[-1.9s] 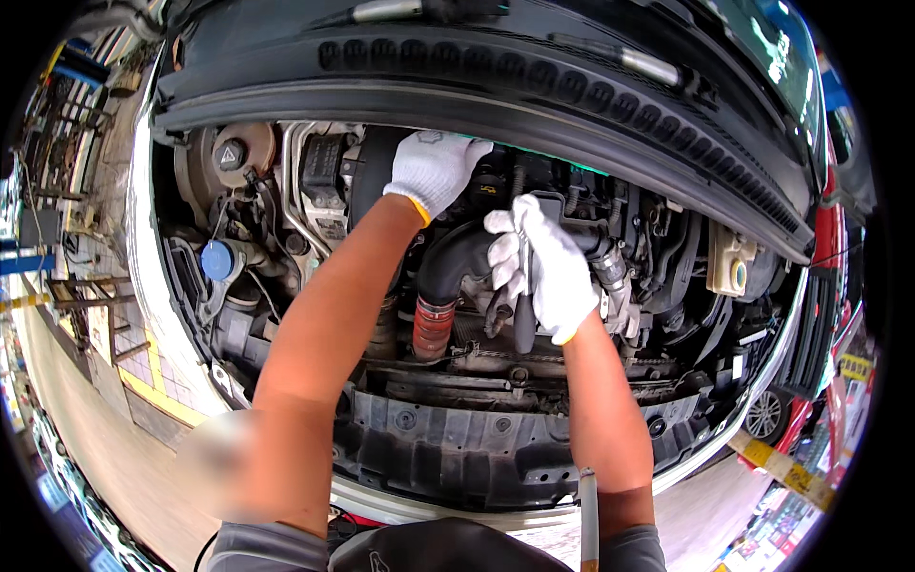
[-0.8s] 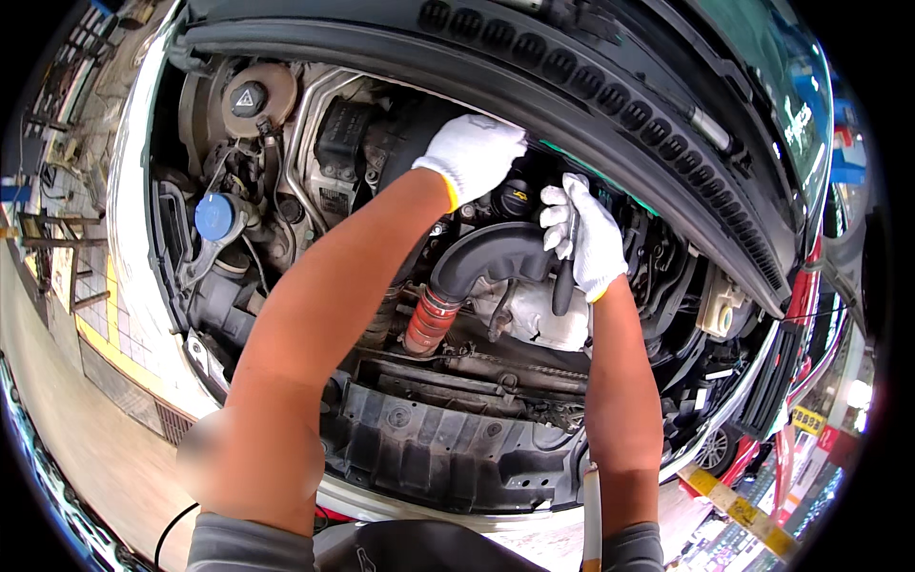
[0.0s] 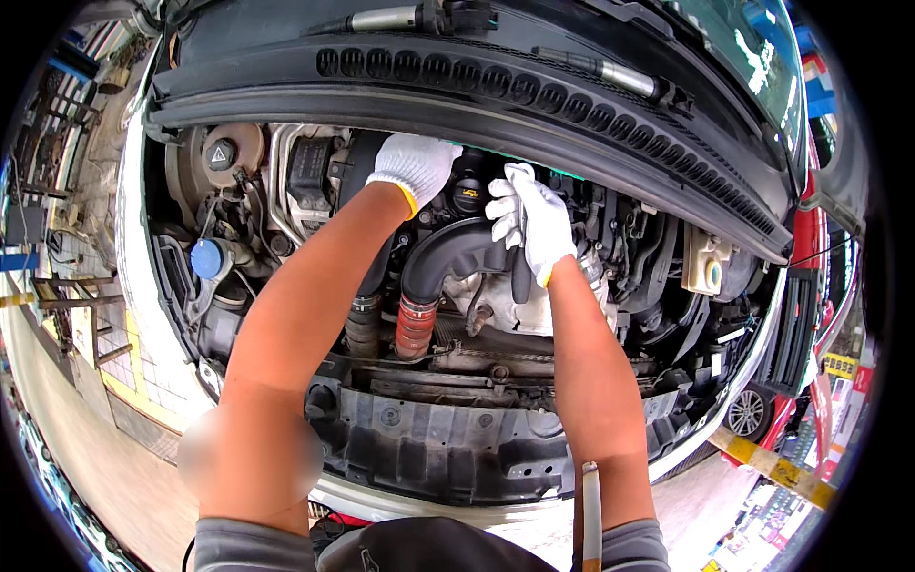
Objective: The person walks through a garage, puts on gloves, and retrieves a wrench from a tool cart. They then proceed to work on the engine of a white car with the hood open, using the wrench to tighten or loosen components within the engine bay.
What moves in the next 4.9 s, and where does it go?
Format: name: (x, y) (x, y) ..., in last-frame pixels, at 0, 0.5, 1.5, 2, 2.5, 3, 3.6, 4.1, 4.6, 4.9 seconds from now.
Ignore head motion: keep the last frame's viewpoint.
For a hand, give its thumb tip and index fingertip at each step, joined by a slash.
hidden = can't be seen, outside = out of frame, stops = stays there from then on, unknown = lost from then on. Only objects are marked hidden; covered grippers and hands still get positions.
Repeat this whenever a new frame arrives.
ratchet wrench with black handle: (520, 246) (520, 246) (520, 245) (521, 247) (510, 218) (491, 195) (490, 189) (483, 188) (489, 187) (507, 184)
left hand: (450, 154)/(445, 145) (456, 144)/(446, 148) (468, 151)/(457, 148) (469, 154)/(458, 154) (490, 163)/(489, 145) (437, 143)/(444, 134) (441, 156)/(447, 123) (436, 148)/(439, 130) (434, 151)/(436, 136) (444, 137)/(444, 126)
right hand: (514, 170)/(498, 190) (513, 170)/(500, 190) (515, 169)/(499, 191) (516, 169)/(499, 190) (491, 176)/(486, 166) (486, 129)/(488, 126) (492, 117)/(495, 118) (498, 113)/(502, 113) (488, 125)/(485, 137) (510, 120)/(504, 129)

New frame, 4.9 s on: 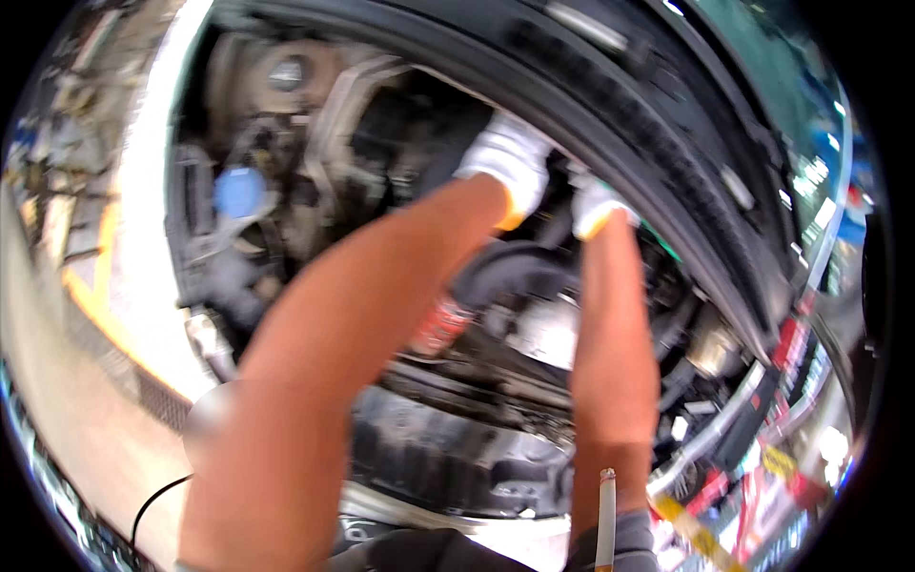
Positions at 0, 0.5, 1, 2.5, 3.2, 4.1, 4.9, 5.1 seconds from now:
ratchet wrench with black handle: (563, 212) hidden hidden outside (604, 564) (715, 499) (763, 492) (767, 486)
blue and white cloth: hidden hidden hidden (749, 466) (749, 466) (749, 466) (775, 477) (780, 486)
cigarette: (606, 522) (606, 522) (606, 522) (606, 522) (606, 522) (718, 520) (736, 456) (740, 458)
left hand: (535, 149)/(534, 137) (534, 164)/(540, 137) (522, 168)/(518, 157) outside (563, 552)/(562, 544) (734, 534)/(745, 524) (735, 462)/(736, 448) (736, 463)/(738, 450)
right hand: (588, 154)/(578, 159) (592, 149)/(583, 149) (552, 169)/(561, 161) outside (605, 564)/(600, 556) (720, 494)/(720, 491) (775, 487)/(774, 487) (775, 497)/(777, 495)

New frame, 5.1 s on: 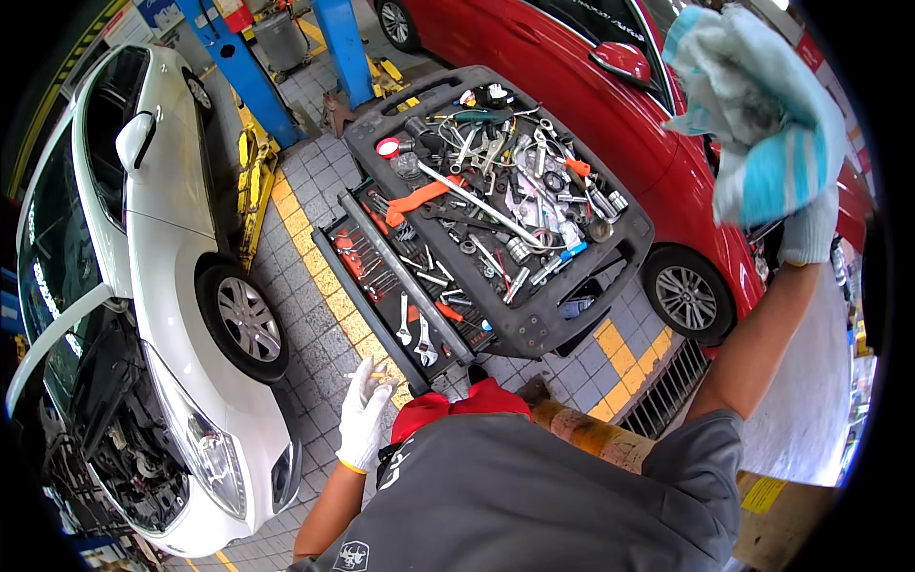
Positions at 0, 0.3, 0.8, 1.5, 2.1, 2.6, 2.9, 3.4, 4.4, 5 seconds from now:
ratchet wrench with black handle: (729, 192) (707, 155) (544, 222) (560, 238) (560, 238) (560, 238) (560, 238) (560, 238) hidden hidden
blue and white cloth: (758, 122) (653, 159) (538, 221) (531, 225) (531, 225) (531, 225) (531, 225) (531, 225) (531, 225) hidden
long flexible magnetic pickup tool: hidden hidden hidden hidden (482, 143) (510, 118) (482, 98) (491, 32) (287, 529) outside
cigarette: (369, 378) (392, 368) (607, 403) (658, 359) stops
left hand: (386, 389)/(371, 360) (408, 391)/(391, 354) (618, 445)/(674, 394) (523, 328)/(521, 285) (491, 311)/(491, 285) (502, 160)/(471, 138) (493, 178)/(476, 167) (478, 232)/(462, 205) (259, 555)/(252, 526) outside
right hand: (798, 156)/(795, 142) (683, 157)/(681, 138) (530, 223)/(526, 195) (465, 134)/(458, 132) (473, 128)/(467, 127) (481, 111)/(483, 106) (488, 87)/(479, 73) (480, 8)/(466, 4) (310, 511)/(285, 502) outside

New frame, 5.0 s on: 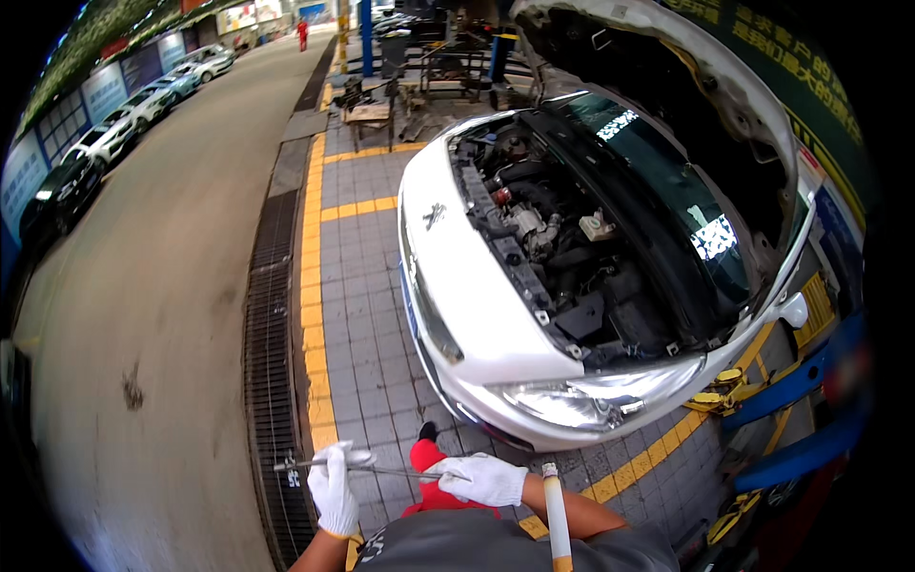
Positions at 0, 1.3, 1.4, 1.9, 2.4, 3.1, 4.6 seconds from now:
long flexible magnetic pickup tool: (379, 470) (552, 183) (551, 189) (557, 197) (578, 214) (553, 173) hidden
left hand: (330, 449)/(346, 445) (349, 161)/(361, 162) (355, 148)/(366, 151) (390, 128)/(399, 132) (400, 123)/(407, 130) (409, 130)/(417, 136) (414, 109)/(421, 112)
right hand: (442, 483)/(430, 474) (552, 179)/(552, 185) (555, 184)/(555, 189) (554, 195)/(555, 200) (563, 210)/(564, 215) (552, 172)/(553, 176) (470, 209)/(471, 209)

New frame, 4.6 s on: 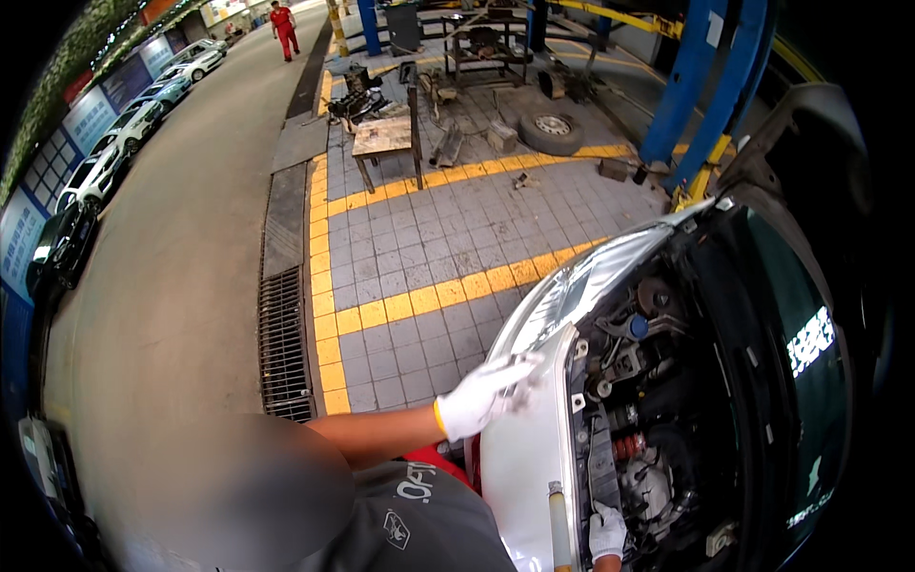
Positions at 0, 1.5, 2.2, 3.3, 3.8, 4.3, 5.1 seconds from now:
spark plug: hidden hidden hidden (375, 475) outside outside (614, 564)
left hand: (526, 370)/(541, 363) (527, 466)/(533, 472) (507, 455)/(516, 460) (382, 465)/(401, 457) outside (509, 570)/(528, 558) (679, 433)/(692, 418)
right hand: (596, 516)/(597, 506) (604, 480)/(622, 472) (614, 478)/(631, 474) (364, 475)/(385, 473) outside outside (608, 557)/(620, 551)

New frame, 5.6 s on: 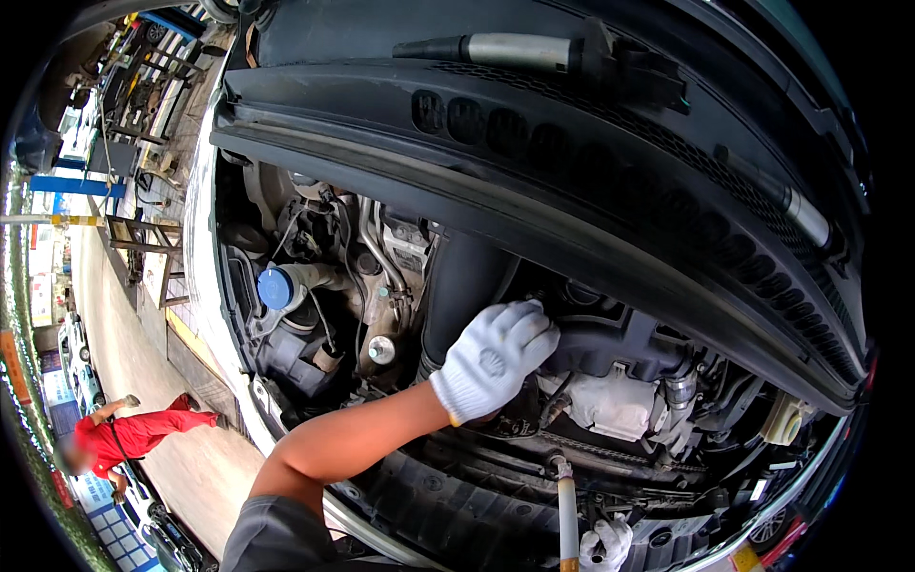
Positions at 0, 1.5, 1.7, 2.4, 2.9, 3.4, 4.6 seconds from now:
spark plug: (598, 548) outside outside outside hidden hidden hidden
left hand: (537, 358)/(559, 330) outside outside unknown
right hand: (588, 535)/(597, 525) outside outside outside unknown

